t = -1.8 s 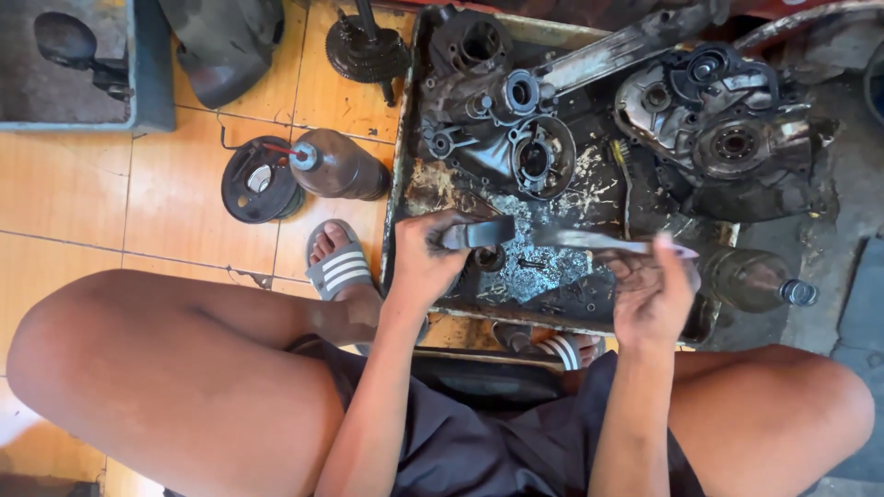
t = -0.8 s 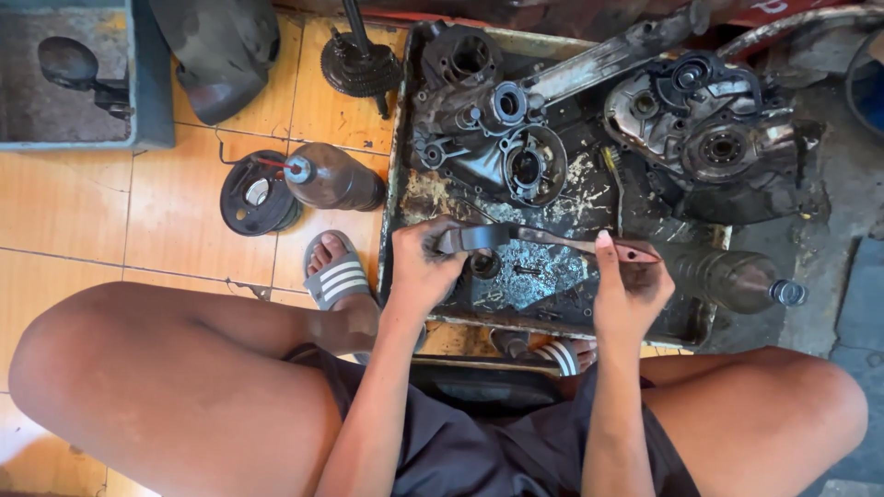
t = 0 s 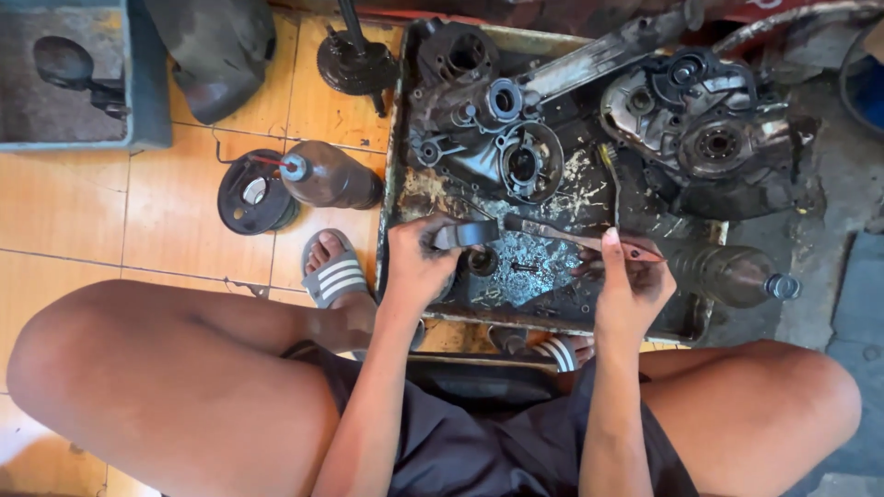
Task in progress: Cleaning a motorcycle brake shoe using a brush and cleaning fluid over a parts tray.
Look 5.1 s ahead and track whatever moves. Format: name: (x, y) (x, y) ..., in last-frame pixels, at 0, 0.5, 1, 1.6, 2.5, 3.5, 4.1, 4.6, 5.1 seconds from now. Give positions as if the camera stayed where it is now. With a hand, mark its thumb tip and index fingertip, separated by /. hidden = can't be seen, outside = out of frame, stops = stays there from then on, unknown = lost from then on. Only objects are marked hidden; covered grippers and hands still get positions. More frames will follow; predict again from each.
wooden-handled cleaning brush: (580, 239) (580, 252) (587, 251) (577, 255) (574, 267) (587, 250) (579, 248) (578, 243) (573, 244)
curved dark brake shoe: (466, 235) (466, 237) (464, 228) (463, 234) (468, 238) (455, 211) (450, 204) stops
left hand: (460, 244)/(464, 236) (459, 245)/(464, 236) (458, 241)/(447, 233) (455, 246)/(455, 236) (458, 247)/(467, 238) (445, 228)/(416, 216) (443, 216)/(421, 207) stops
right hand: (612, 239)/(619, 252) (612, 247)/(616, 254) (620, 248)/(621, 256) (618, 246)/(621, 256) (606, 260)/(609, 276) (615, 246)/(611, 261) (611, 245)/(611, 258) (608, 242)/(605, 254) (600, 242)/(604, 253)

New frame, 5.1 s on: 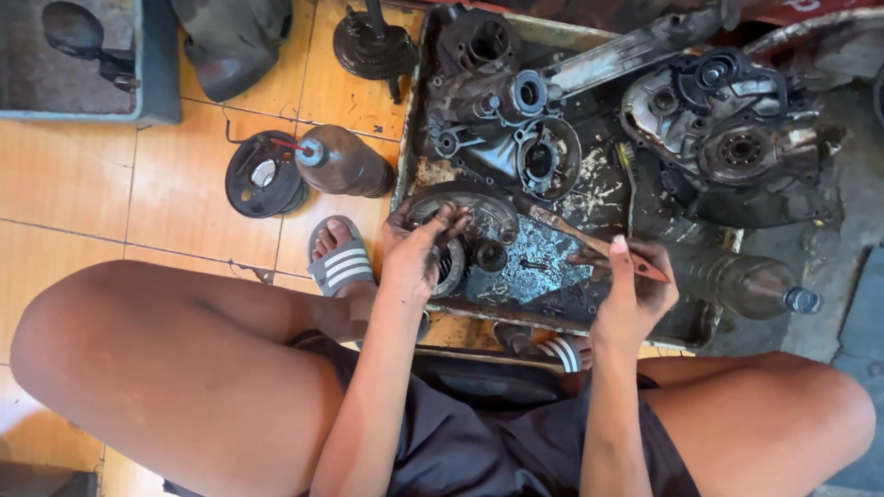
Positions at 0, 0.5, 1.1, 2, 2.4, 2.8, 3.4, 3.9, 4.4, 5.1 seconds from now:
wooden-handled cleaning brush: (591, 243) (573, 258) (524, 269) (569, 272) (573, 283) (573, 283) (572, 283) (591, 280) (603, 275) (588, 268)
curved dark brake shoe: (461, 196) (454, 197) (453, 204) (419, 263) (437, 271) (437, 271) hidden hidden hidden hidden
curved dark brake shoe: (456, 261) (456, 261) (456, 261) (456, 261) (456, 261) (456, 261) (459, 257) (455, 254) (478, 255) (488, 247)
left hand: (455, 202)/(437, 194) (453, 200)/(436, 196) (451, 205)/(433, 205) (418, 258)/(402, 244) (437, 264)/(408, 247) (440, 272)/(418, 248) (467, 297)/(468, 271) (457, 283)/(459, 275) (481, 270)/(466, 244) (498, 258)/(482, 237)
right hand: (619, 243)/(622, 254) (612, 264)/(615, 272) (527, 282)/(537, 283) (577, 275)/(586, 283) (574, 286)/(584, 295) (574, 287)/(586, 295) (574, 288)/(584, 294) (592, 286)/(603, 294) (604, 271)/(610, 280) (620, 269)/(621, 280)

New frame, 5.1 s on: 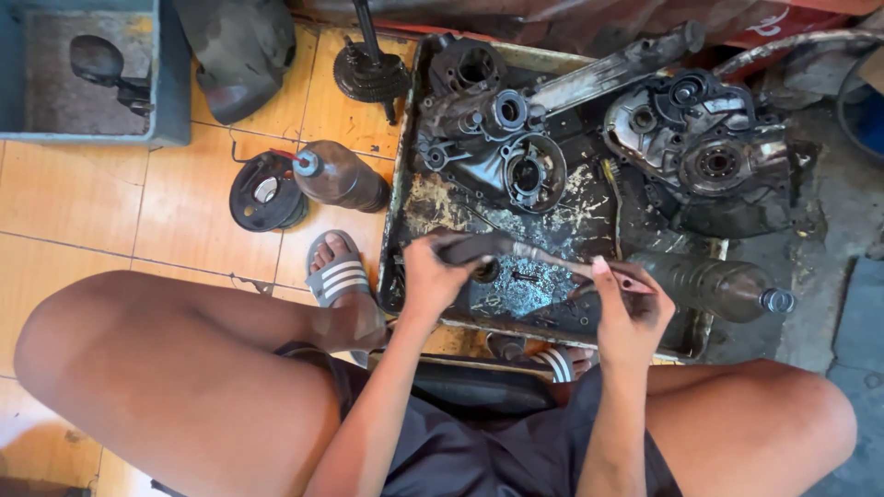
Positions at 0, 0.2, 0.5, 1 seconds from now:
wooden-handled cleaning brush: (569, 266) (576, 264) (524, 298) (513, 270)
curved dark brake shoe: (474, 247) (410, 214) (454, 199) (443, 165)
left hand: (486, 261)/(470, 242) (433, 229)/(408, 217) (461, 222)/(439, 200) (443, 181)/(426, 171)
right hand: (600, 266)/(601, 277) (570, 268)/(576, 272) (507, 314)/(520, 311) (521, 280)/(519, 274)

